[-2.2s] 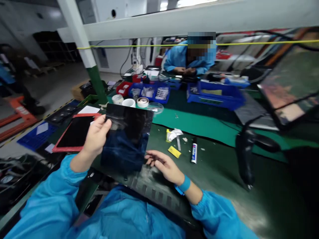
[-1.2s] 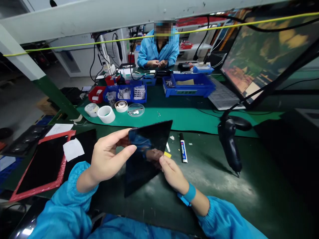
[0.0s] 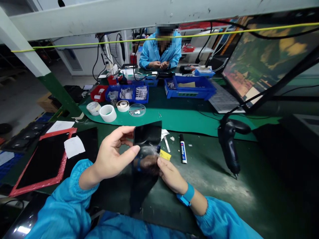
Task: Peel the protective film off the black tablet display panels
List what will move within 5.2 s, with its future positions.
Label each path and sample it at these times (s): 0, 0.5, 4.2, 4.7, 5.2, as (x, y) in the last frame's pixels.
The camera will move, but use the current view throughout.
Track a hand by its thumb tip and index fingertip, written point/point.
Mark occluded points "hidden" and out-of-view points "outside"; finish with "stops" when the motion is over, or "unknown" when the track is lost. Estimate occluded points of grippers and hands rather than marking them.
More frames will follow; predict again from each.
black tablet display panel: (146, 163) (152, 156) (154, 150) (136, 155) (137, 157)
left hand: (139, 145)/(136, 129) (132, 142)/(136, 141) (132, 164)/(136, 154) (123, 161)/(124, 165) (122, 160)/(126, 163)
right hand: (156, 159)/(150, 167) (153, 166)/(156, 177) (163, 150)/(158, 149) (153, 145)/(150, 143) (154, 145)/(151, 144)

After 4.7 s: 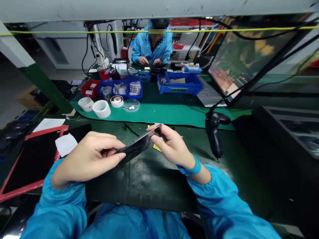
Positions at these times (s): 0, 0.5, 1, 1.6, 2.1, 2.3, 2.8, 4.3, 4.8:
black tablet display panel: (136, 146) (137, 148) (143, 147) (141, 137) (141, 137) (140, 138) (137, 140) (148, 141) (146, 138)
left hand: (124, 153)/(125, 156) (123, 151)/(127, 154) (120, 148)/(128, 145) (111, 141)/(111, 122) (113, 142)/(116, 125) (114, 143)/(117, 125) (116, 144)/(116, 125) (132, 124)/(120, 100) (156, 153)/(150, 123)
right hand: (151, 136)/(148, 135) (153, 136)/(149, 135) (167, 130)/(165, 136) (175, 111)/(167, 113) (177, 110)/(168, 111) (175, 110)/(164, 113) (169, 111)/(157, 115) unknown

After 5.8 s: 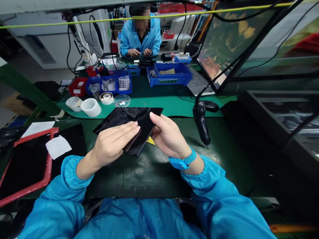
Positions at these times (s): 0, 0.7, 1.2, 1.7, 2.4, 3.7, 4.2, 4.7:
black tablet display panel: (130, 128) (133, 128) (136, 128) (137, 129) (140, 140) (160, 129) (118, 118) (126, 134)
left hand: (129, 137)/(139, 129) (127, 137)/(138, 129) (128, 137)/(137, 128) (128, 140)/(137, 130) (133, 165)/(145, 146) (116, 117)/(111, 102) (83, 110)/(94, 99) (104, 159)/(108, 105)
right hand: (149, 112)/(145, 115) (150, 112)/(147, 115) (157, 108)/(149, 117) (163, 109)/(149, 117) (157, 117)/(149, 124) unknown

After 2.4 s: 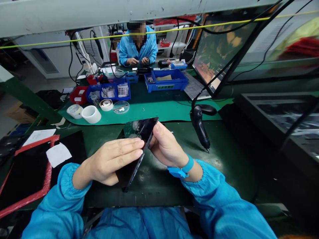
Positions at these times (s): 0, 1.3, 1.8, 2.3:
black tablet display panel: (137, 146) (157, 135) (115, 125) (125, 140)
left hand: (131, 171)/(141, 151) (114, 123)/(110, 109) (82, 119)/(93, 107) (102, 166)/(106, 113)

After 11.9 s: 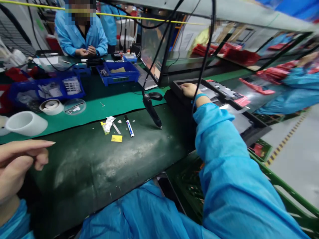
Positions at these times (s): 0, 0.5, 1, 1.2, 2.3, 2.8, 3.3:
black tablet display panel: hidden outside outside outside outside hidden (33, 154)

